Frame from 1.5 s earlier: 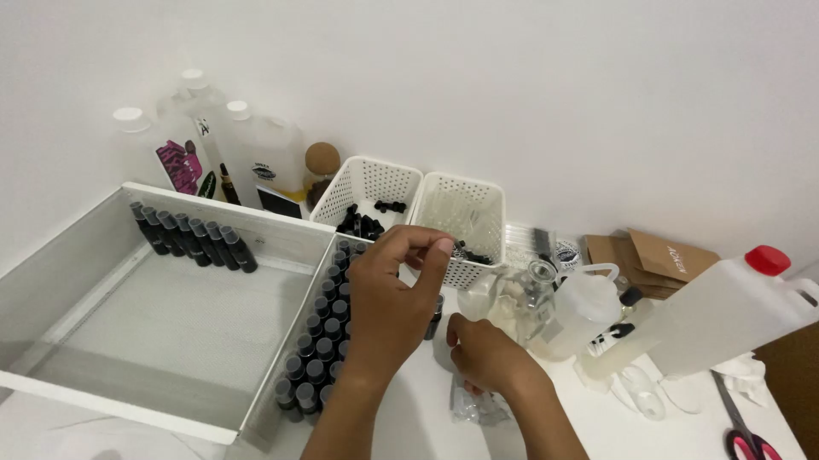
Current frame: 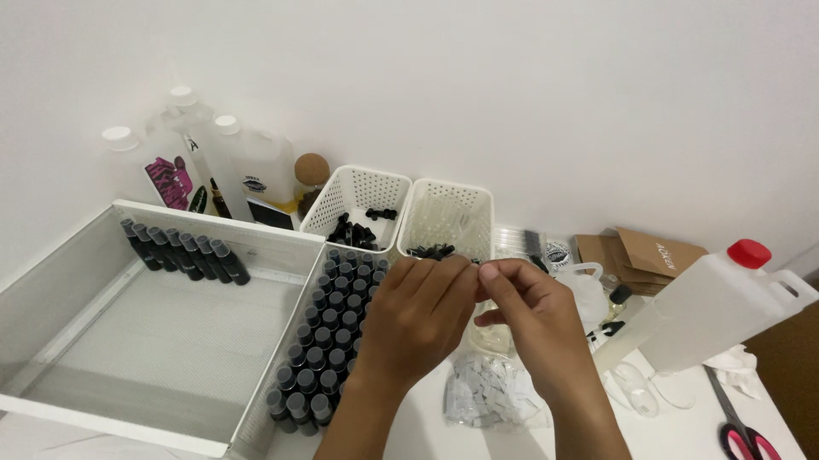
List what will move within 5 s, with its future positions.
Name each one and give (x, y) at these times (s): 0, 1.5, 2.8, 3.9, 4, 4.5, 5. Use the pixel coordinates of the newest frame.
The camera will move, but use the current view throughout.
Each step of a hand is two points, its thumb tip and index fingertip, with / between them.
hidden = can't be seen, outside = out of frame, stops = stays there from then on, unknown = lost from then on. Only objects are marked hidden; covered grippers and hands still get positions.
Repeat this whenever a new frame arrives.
black spray bottle: hidden hidden (449, 248) (472, 250) stops
left hand: (469, 276)/(474, 275) (458, 263)/(447, 237) (460, 267)/(452, 248) (461, 278)/(476, 237) (465, 281)/(480, 238) (470, 277)/(484, 240) (472, 269)/(483, 238)
right hand: (487, 270)/(472, 281) (494, 270)/(493, 277) (459, 272)/(508, 235) (489, 262)/(477, 269) (487, 263)/(479, 274) stops

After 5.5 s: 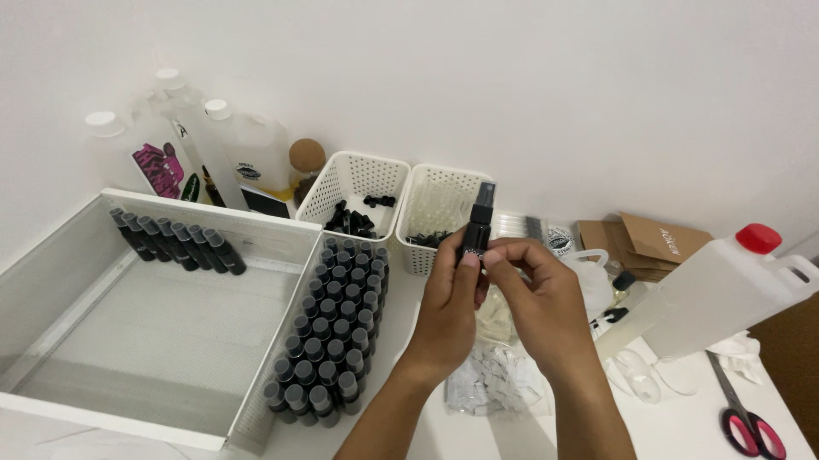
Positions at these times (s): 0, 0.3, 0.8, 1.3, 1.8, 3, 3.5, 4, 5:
black spray bottle: (476, 238) (472, 236) (470, 234) (498, 243) (494, 241) (477, 235) (504, 245) (379, 278) (244, 254)
clear sticker with white lettering: (473, 252) (471, 254) (469, 253) hidden hidden hidden (494, 273) hidden hidden
left hand: (471, 255)/(485, 229) (467, 257)/(477, 235) (463, 257)/(472, 228) (470, 258)/(496, 248) (466, 254)/(495, 248) (457, 248)/(490, 237) (471, 255)/(500, 234) (409, 288)/(394, 260) (218, 251)/(239, 246)
right hand: (490, 257)/(485, 269) (486, 255)/(483, 265) (484, 253)/(481, 246) (493, 267)/(504, 267) (485, 266)/(498, 267) (477, 262)/(482, 260) (513, 270)/(509, 265) (507, 298)/(488, 265) (545, 298)/(526, 266)

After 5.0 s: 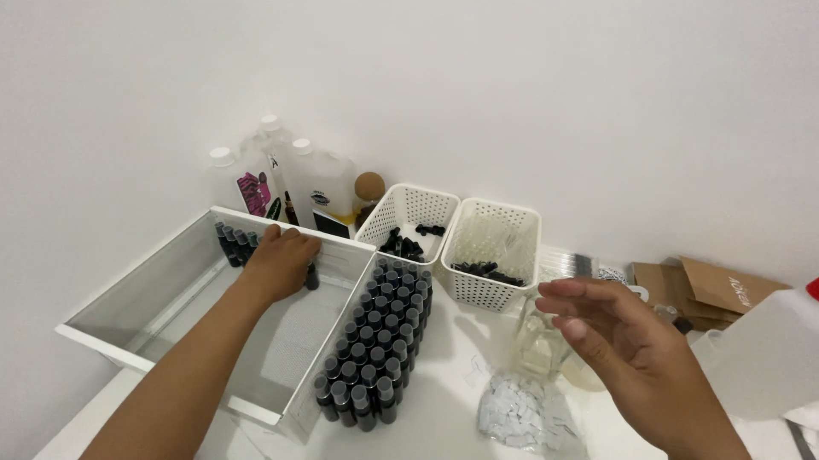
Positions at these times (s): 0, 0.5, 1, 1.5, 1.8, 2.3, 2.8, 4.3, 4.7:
left hand: (291, 265)/(307, 262) (291, 262)/(311, 251) (378, 339)/(387, 313) outside/(481, 430) (484, 452)/(491, 421) (480, 450)/(489, 423) (526, 346)/(524, 315) (492, 292)/(505, 278) (494, 294)/(511, 278)
right hand: (570, 326)/(554, 295) (572, 325)/(553, 293) (607, 326)/(592, 304) (565, 398)/(561, 411) (572, 433)/(580, 442) (589, 431)/(588, 438) (535, 343)/(541, 348) (515, 292)/(512, 286) (519, 289)/(516, 285)

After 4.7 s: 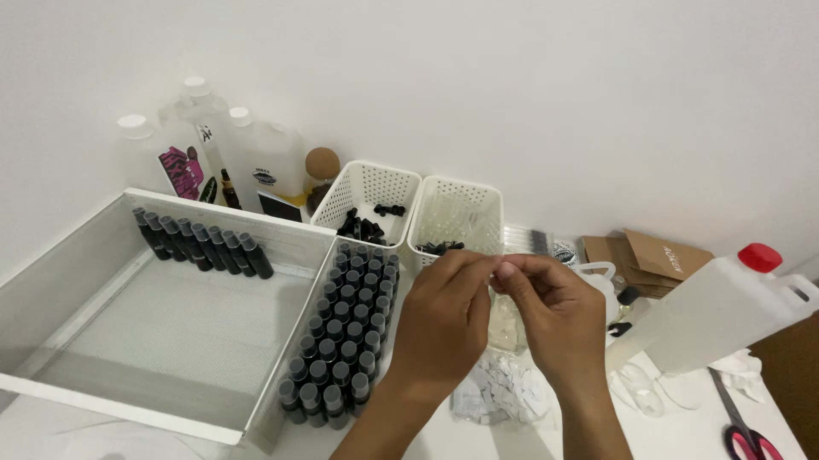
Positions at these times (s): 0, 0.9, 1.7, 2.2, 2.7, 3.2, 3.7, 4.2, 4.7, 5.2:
left hand: (481, 275)/(499, 257) (481, 277)/(500, 260) (479, 279)/(497, 265) (476, 281)/(496, 263) (486, 276)/(494, 267) (480, 273)/(489, 266) (478, 274)/(489, 265) (479, 271)/(485, 268) (474, 272)/(481, 267) (472, 275)/(478, 268)
right hand: (502, 268)/(498, 264) (504, 270)/(498, 266) (502, 269)/(493, 265) (503, 271)/(493, 267) (500, 273)/(493, 267) (500, 275)/(490, 271) (499, 275)/(487, 273) (498, 282)/(482, 271) (504, 291)/(478, 274) (500, 292)/(478, 273)

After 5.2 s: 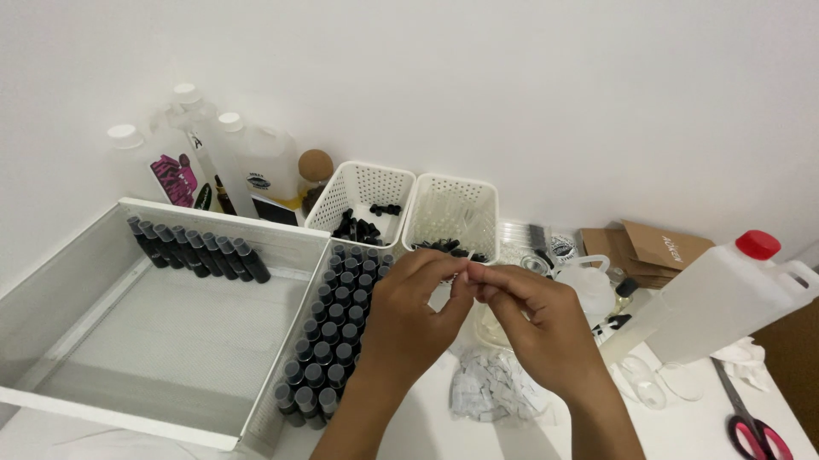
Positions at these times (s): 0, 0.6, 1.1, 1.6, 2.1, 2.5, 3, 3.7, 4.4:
clear sticker with white lettering: hidden (464, 276) (474, 267) (443, 263) (442, 257) (442, 256) (463, 262) (471, 268) (521, 250)
small white sticker backing: hidden hidden (477, 261) (473, 286) (463, 307) (457, 322) hidden hidden hidden
left hand: (460, 273)/(465, 266) (457, 272)/(473, 267) (466, 274)/(475, 267) (437, 262)/(439, 263) (431, 258)/(437, 260) (433, 260)/(437, 258) (433, 268)/(446, 266) (448, 273)/(463, 273) (378, 314)/(368, 309)
right hand: (490, 289)/(468, 270) (494, 290)/(468, 273) (477, 281)/(473, 274) (484, 289)/(481, 301) (465, 341)/(463, 355) (460, 324)/(448, 326) (483, 265)/(461, 291) (485, 273)/(477, 284) (534, 258)/(527, 249)

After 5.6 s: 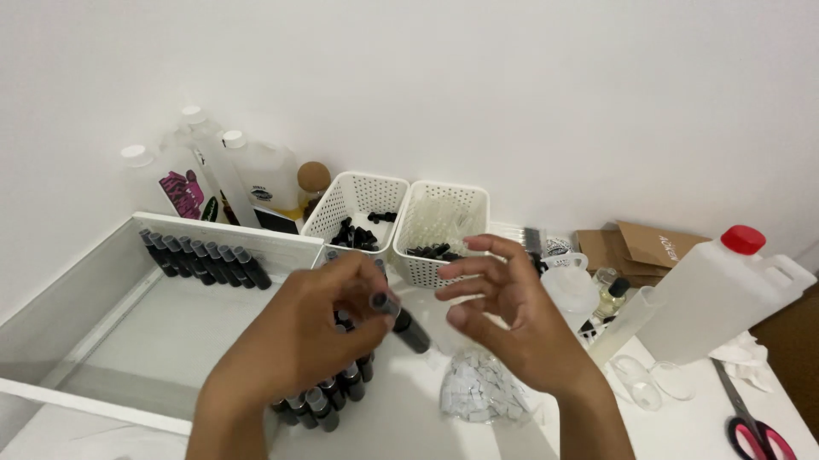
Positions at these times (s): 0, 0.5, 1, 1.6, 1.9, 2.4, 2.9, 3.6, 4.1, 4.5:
black spray bottle: (402, 323) (445, 241) (436, 235) (442, 240) (447, 238) (444, 237) (442, 237) (427, 239) (434, 239) (438, 240)
clear sticker with white lettering: hidden hidden (466, 260) (459, 257) (458, 256) (453, 259) (448, 260) (445, 270) stops
left hand: (385, 321)/(381, 308) (444, 258)/(444, 240) (424, 243)/(441, 219) (431, 255)/(443, 232) (444, 275)/(447, 228) (447, 274)/(446, 225) (442, 267)/(446, 225) (415, 264)/(442, 231) (425, 268)/(450, 234) (428, 264)/(453, 232)
right hand: (452, 312)/(464, 246) (451, 283)/(492, 226) (485, 257)/(473, 258) (477, 259)/(465, 256) (476, 260)/(465, 260) (470, 262)/(460, 265) (467, 262)/(457, 265) (462, 271)/(450, 288) (460, 272)/(448, 270) (460, 270)/(449, 275)

